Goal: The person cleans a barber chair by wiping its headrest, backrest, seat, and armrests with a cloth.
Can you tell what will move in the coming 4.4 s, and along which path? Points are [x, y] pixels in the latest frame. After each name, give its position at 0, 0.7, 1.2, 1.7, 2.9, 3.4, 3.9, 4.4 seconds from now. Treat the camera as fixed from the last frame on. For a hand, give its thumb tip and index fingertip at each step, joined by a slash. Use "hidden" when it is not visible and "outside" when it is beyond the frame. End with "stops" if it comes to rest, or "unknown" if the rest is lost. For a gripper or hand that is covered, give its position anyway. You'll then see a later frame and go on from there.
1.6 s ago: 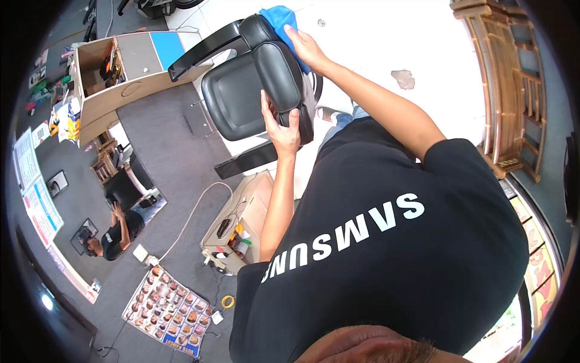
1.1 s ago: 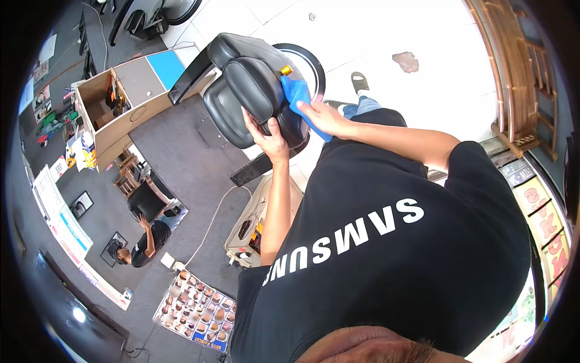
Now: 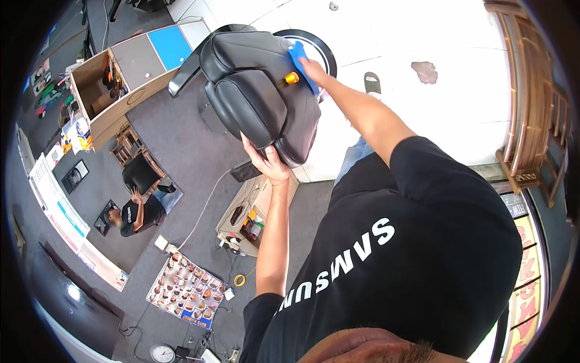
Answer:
blue cleaning cloth: [301, 62] [303, 66] [317, 120] [296, 146] [311, 178] [255, 177] [260, 135] [265, 100]
left hand: [270, 145]/[241, 130] [269, 144]/[242, 129] [265, 144]/[243, 128] [253, 147]/[245, 126] [284, 177]/[280, 159] [240, 180]/[252, 164] [265, 147]/[273, 129] [266, 104]/[283, 94]
right hand: [298, 58]/[300, 63] [303, 63]/[304, 68] [318, 113]/[315, 123] [300, 166]/[296, 159] [319, 179]/[319, 172] [251, 185]/[249, 176] [238, 136]/[234, 134] [238, 132]/[234, 131]

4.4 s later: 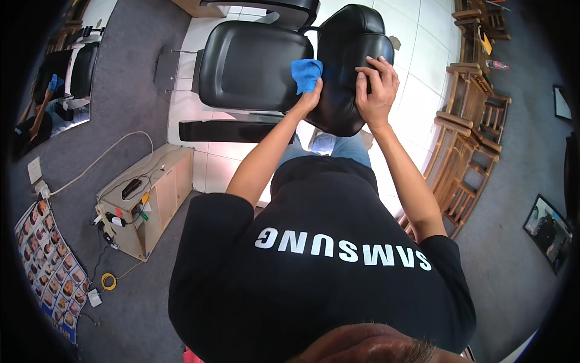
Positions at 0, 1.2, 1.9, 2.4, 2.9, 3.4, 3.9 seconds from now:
blue cleaning cloth: [306, 74] [302, 65] [327, 31] [305, 98] [329, 52] [327, 112] [291, 109]
left hand: [319, 77]/[313, 83] [317, 67]/[313, 66] [342, 37]/[344, 35] [305, 105]/[310, 97] [338, 66]/[339, 56] [340, 139]/[340, 118] [302, 109]/[300, 104]
right hand: [362, 74]/[360, 71] [364, 75]/[361, 71] [362, 75]/[359, 71] [360, 79]/[357, 76] [359, 79]/[356, 76] [357, 85]/[355, 82] [358, 84]/[355, 82]

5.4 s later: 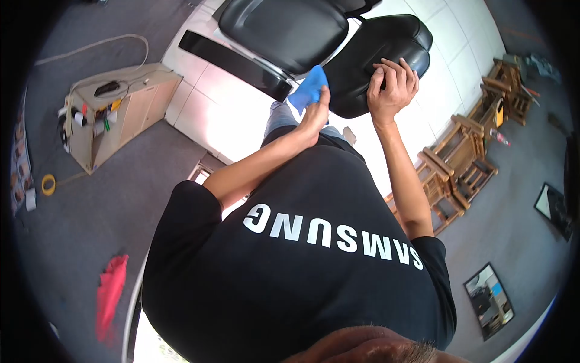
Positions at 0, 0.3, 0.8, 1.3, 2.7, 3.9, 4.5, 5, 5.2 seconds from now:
blue cleaning cloth: [309, 89] [343, 135] [310, 130] [306, 105] [280, 75] [299, 65] [198, 26] [296, 87] [319, 86]
left hand: [322, 85]/[327, 107] [338, 137]/[352, 135] [294, 133]/[301, 127] [305, 95]/[315, 95] [297, 81]/[290, 74] [311, 77]/[303, 80] [207, 34]/[204, 29] [303, 95]/[301, 101] [324, 99]/[325, 103]
right hand: [380, 69]/[376, 68] [377, 70]/[375, 69] [376, 45]/[380, 44] stops

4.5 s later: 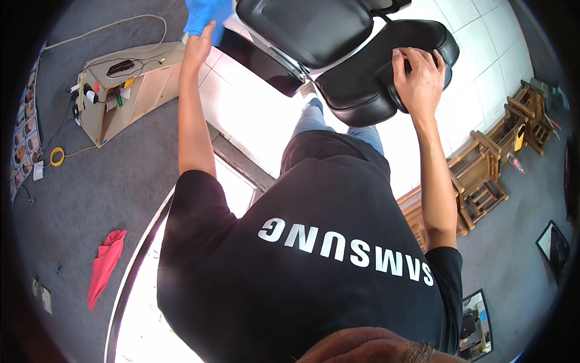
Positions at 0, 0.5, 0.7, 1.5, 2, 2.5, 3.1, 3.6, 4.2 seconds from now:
blue cleaning cloth: [208, 15] [307, 84] [327, 88] [335, 55] [368, 38] [336, 53] [384, 23] [354, 43] [329, 61]
left hand: [215, 23]/[214, 17] [313, 94]/[312, 98] [329, 103]/[333, 106] [342, 54]/[332, 59] [377, 44]/[365, 47] [344, 54]/[339, 63] [398, 34]/[385, 39] [360, 49]/[355, 56] [338, 67]/[320, 74]

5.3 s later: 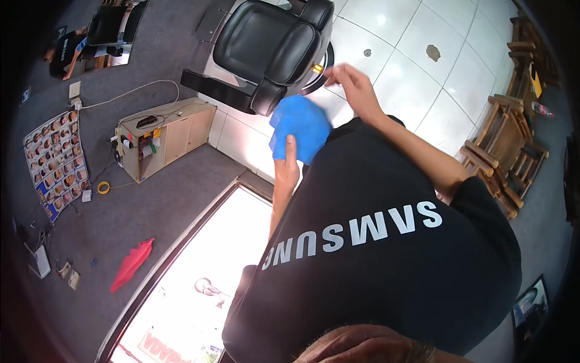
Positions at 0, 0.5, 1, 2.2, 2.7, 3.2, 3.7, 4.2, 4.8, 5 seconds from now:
blue cleaning cloth: [300, 127] [353, 78] [309, 26] [310, 5] [303, 2] [315, 4] [363, 30] [328, 24] [325, 18] [323, 6]
left hand: [288, 135]/[293, 122] [348, 114]/[343, 93] [275, 68]/[271, 54] [243, 62]/[264, 64] [243, 66]/[261, 71] stops
right hand: [337, 69]/[325, 76] [368, 57]/[353, 61] [294, 61]/[288, 40] outside/[316, 8] [324, 18]/[309, 6] [329, 24]/[319, 7] [352, 22]/[356, 37] [324, 14]/[328, 30] [324, 9]/[329, 27] [322, 3]/[329, 23]

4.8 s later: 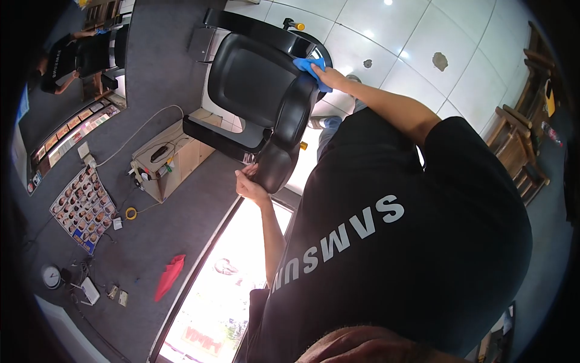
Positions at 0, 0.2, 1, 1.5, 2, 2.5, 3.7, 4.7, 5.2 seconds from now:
blue cleaning cloth: [313, 71] [307, 69] [327, 82] [319, 76] [320, 83] [320, 79] [332, 87] [323, 84] [330, 85]
right hand: [310, 65]/[319, 75] [304, 73]/[315, 84] [331, 73]/[329, 79] [322, 80]/[317, 74] [323, 89]/[313, 80] [326, 84]/[313, 77] [320, 78]/[318, 71] [323, 88]/[312, 82] [315, 114]/[303, 107]

